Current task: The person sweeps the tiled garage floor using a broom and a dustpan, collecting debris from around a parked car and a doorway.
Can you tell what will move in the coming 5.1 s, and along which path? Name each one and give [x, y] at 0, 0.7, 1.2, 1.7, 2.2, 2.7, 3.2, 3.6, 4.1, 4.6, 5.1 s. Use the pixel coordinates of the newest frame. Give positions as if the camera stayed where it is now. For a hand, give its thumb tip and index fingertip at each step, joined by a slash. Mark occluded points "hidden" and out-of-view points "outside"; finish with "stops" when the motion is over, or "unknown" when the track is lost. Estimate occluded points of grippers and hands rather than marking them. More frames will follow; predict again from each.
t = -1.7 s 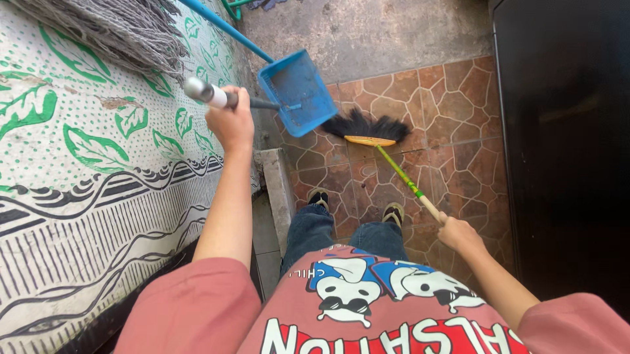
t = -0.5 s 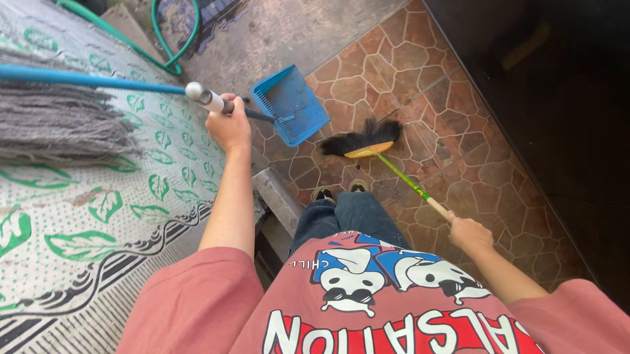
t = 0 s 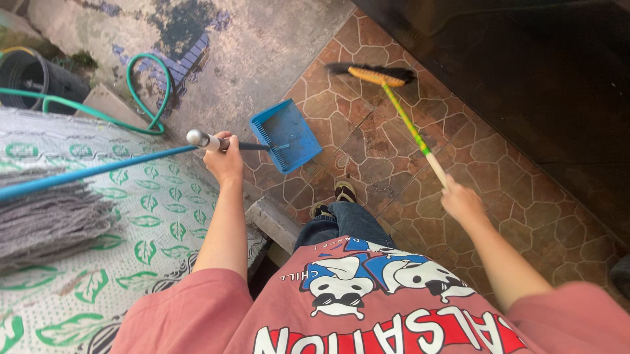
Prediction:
black-bristled broom with green handle: [396, 103] [392, 161] [445, 188] [397, 193] [348, 138] [328, 114] [399, 196] [363, 209] [301, 120] [353, 124] [289, 100]
blue long-handled dustpan: [285, 138] [318, 108] [319, 94] [326, 99] [324, 97] [317, 97] [318, 103] [317, 105] [302, 86] [297, 79] [283, 73]
left hand: [234, 136]/[229, 133] [280, 96]/[276, 89] [293, 78]/[294, 72] [298, 82]/[299, 78] [294, 83]/[296, 79] [294, 83]/[296, 79] [279, 63]/[277, 60] [277, 67]/[280, 61] [282, 72]/[285, 68] [268, 54]/[270, 52] [260, 58]/[263, 54]
right hand: [444, 193]/[446, 175] [415, 238]/[417, 229] [401, 268]/[402, 270] [355, 226]/[349, 229] [316, 193]/[315, 198] [311, 197]/[307, 198] [360, 271]/[357, 269] [328, 235]/[319, 239] [271, 175]/[265, 179] [303, 191]/[300, 194] [263, 159]/[257, 162]

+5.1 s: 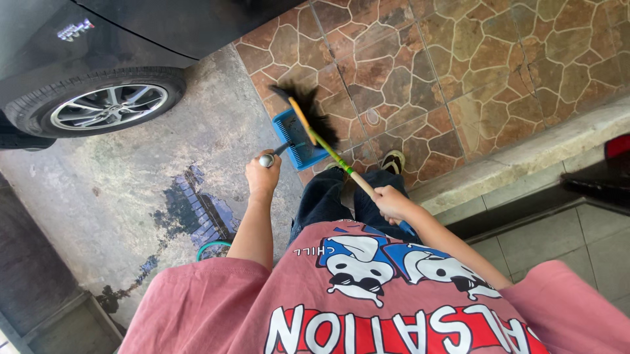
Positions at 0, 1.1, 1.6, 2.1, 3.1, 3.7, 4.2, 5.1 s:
black-bristled broom with green handle: [323, 145] [424, 166] [419, 165] [370, 164] [332, 166] [288, 165] [282, 166] [218, 169]
blue long-handled dustpan: [298, 140] [311, 140] [282, 143] [222, 144] [208, 145] [205, 149] [203, 151] [200, 152]
left hand: [277, 155]/[272, 151] [258, 159]/[253, 154] [225, 154]/[222, 149] [161, 153]/[160, 147] [165, 162]/[164, 156] [163, 162]/[162, 157] [161, 161]/[160, 157] [168, 164]/[167, 159]
right hand: [373, 196]/[372, 203] [431, 222]/[428, 226] [424, 225]/[420, 230] [363, 217]/[361, 224] [330, 223]/[326, 230] [290, 222]/[288, 229] [288, 223]/[288, 229] [255, 236]/[255, 239]

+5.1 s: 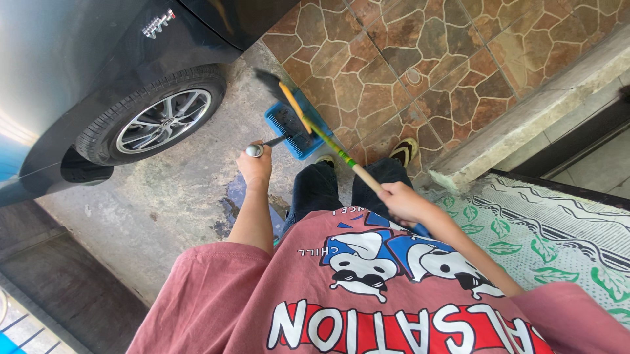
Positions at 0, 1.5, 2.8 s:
black-bristled broom with green handle: [323, 136] [300, 149] [316, 65]
blue long-handled dustpan: [293, 128] [279, 145] [229, 182]
left hand: [266, 146]/[261, 143] [250, 165]/[245, 161] [194, 225]/[191, 224]
right hand: [380, 193]/[377, 198] [361, 195]/[359, 200] [369, 108]/[374, 117]

